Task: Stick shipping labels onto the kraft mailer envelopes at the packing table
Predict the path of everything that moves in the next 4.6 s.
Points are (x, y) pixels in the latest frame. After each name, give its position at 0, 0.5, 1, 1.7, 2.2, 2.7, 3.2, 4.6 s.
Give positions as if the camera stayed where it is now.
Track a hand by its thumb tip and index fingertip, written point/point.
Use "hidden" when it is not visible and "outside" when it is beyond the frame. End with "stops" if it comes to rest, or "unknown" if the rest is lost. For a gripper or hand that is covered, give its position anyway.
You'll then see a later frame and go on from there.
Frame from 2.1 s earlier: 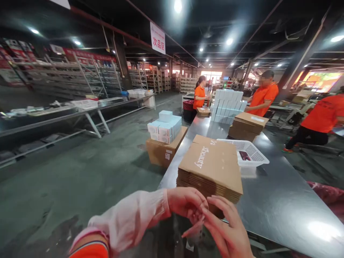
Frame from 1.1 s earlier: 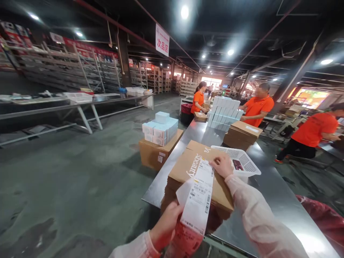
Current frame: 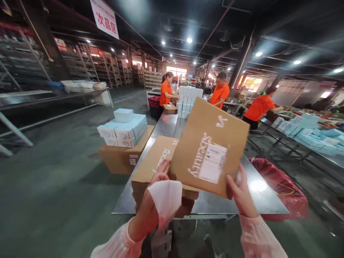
strip of white shipping labels: (166, 203) (169, 211) (173, 221) (170, 224) (161, 210) (139, 214) (148, 186) (165, 209)
kraft mailer envelope: (209, 148) (212, 193) (212, 195) (212, 195) (212, 195) (212, 195) (212, 195) hidden
kraft mailer envelope: (159, 161) (159, 161) (159, 161) (159, 161) (159, 161) (159, 161) (177, 164) (214, 205)
right hand: (229, 175)/(236, 162) (219, 200)/(220, 197) (222, 187)/(219, 191) (177, 208)/(179, 194) (167, 171)/(170, 174) (163, 162)/(167, 151) (189, 172)/(196, 163) (170, 165)/(171, 165)

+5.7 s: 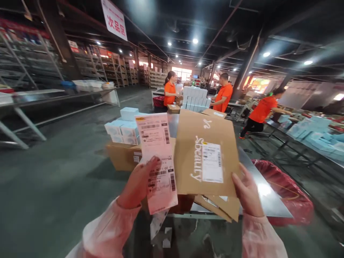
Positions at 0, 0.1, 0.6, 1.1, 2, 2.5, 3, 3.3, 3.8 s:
strip of white shipping labels: (156, 175) (155, 172) (171, 222) (166, 204) hidden hidden (179, 208) (165, 218) (162, 206)
kraft mailer envelope: (206, 153) (228, 162) (218, 194) (218, 194) (218, 194) (218, 194) hidden hidden hidden
kraft mailer envelope: hidden (169, 159) (169, 159) (169, 159) (204, 174) (221, 181) (221, 193) stops
right hand: (233, 174)/(237, 164) (248, 181)/(252, 172) (176, 203)/(174, 195) (174, 161)/(178, 162) unknown

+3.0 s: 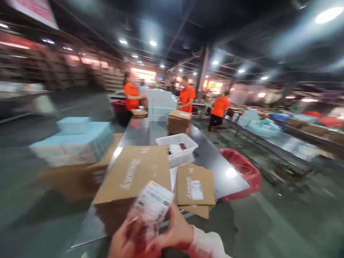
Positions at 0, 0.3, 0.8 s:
strip of white shipping labels: (149, 214) (134, 231) (130, 220)
left hand: (147, 217)/(151, 214) (135, 212)/(136, 203) (129, 199)/(122, 219)
right hand: (153, 227)/(151, 197) (132, 226)/(131, 215) (131, 203)/(135, 203)

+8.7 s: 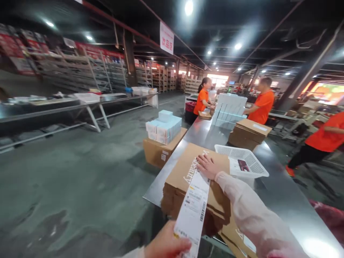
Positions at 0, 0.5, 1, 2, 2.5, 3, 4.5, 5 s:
strip of white shipping labels: (192, 211) (169, 205) (186, 180) (195, 234) (172, 225) (183, 186) (191, 223) (172, 209)
kraft mailer envelope: (199, 176) (203, 177) (266, 195) (259, 232) (259, 232) (259, 232) hidden hidden
kraft mailer envelope: hidden hidden (202, 177) (202, 177) (202, 177) (208, 182) (263, 241) (263, 241)
left hand: (190, 245)/(191, 241) (178, 164)/(179, 168) (190, 180)/(187, 179) (202, 208)/(197, 210) (166, 245)/(176, 235) (191, 165)/(190, 168) (196, 228)/(199, 221) (177, 191)/(180, 195)
right hand: (197, 163)/(196, 157) (212, 193)/(217, 178) (309, 244)/(313, 229) (202, 198)/(201, 199) (188, 184)/(190, 170) (227, 198)/(229, 186) (203, 172)/(204, 174) (188, 205)/(186, 196)

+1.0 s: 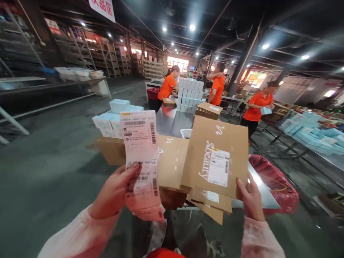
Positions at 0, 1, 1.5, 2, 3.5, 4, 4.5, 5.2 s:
strip of white shipping labels: (142, 165) (161, 206) (134, 210) (146, 172) (159, 200) (136, 197) (149, 165) (164, 207)
kraft mailer envelope: (217, 156) (213, 183) (213, 183) (213, 183) hidden hidden hidden hidden
kraft mailer envelope: (171, 161) (171, 161) (171, 161) (171, 161) (211, 187) (211, 187) (211, 187) hidden
kraft mailer envelope: hidden hidden hidden hidden (144, 162) (144, 162) (185, 153) (205, 203)
left hand: (144, 163)/(145, 163) (164, 184)/(163, 187) (127, 229)/(143, 216) (151, 150)/(152, 153) (161, 201)/(167, 195) (137, 179)/(144, 181) (149, 151)/(155, 151) (168, 191)/(169, 189)
right hand: (237, 177)/(241, 168) (164, 175)/(165, 176) (153, 168)/(154, 155) (188, 168)/(191, 159) (166, 154)/(168, 155) (153, 187)/(152, 179) (205, 169)/(209, 159) (166, 199)/(164, 194)

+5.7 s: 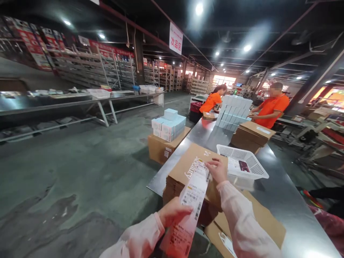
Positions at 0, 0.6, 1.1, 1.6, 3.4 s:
strip of white shipping labels: (189, 209) (179, 191) (198, 169) (206, 215) hidden
kraft mailer envelope: (198, 171) (198, 171) (245, 184) (249, 232) (249, 232)
kraft mailer envelope: hidden hidden hidden (201, 171) (276, 216)
left hand: (195, 211)/(198, 207) (184, 168)/(184, 169) (198, 164)/(200, 166) (206, 207)/(205, 202) unknown
right hand: (206, 164)/(206, 166) (206, 194)/(204, 197) (276, 219)/(280, 210) (208, 208)/(205, 201) (298, 239)/(305, 240)

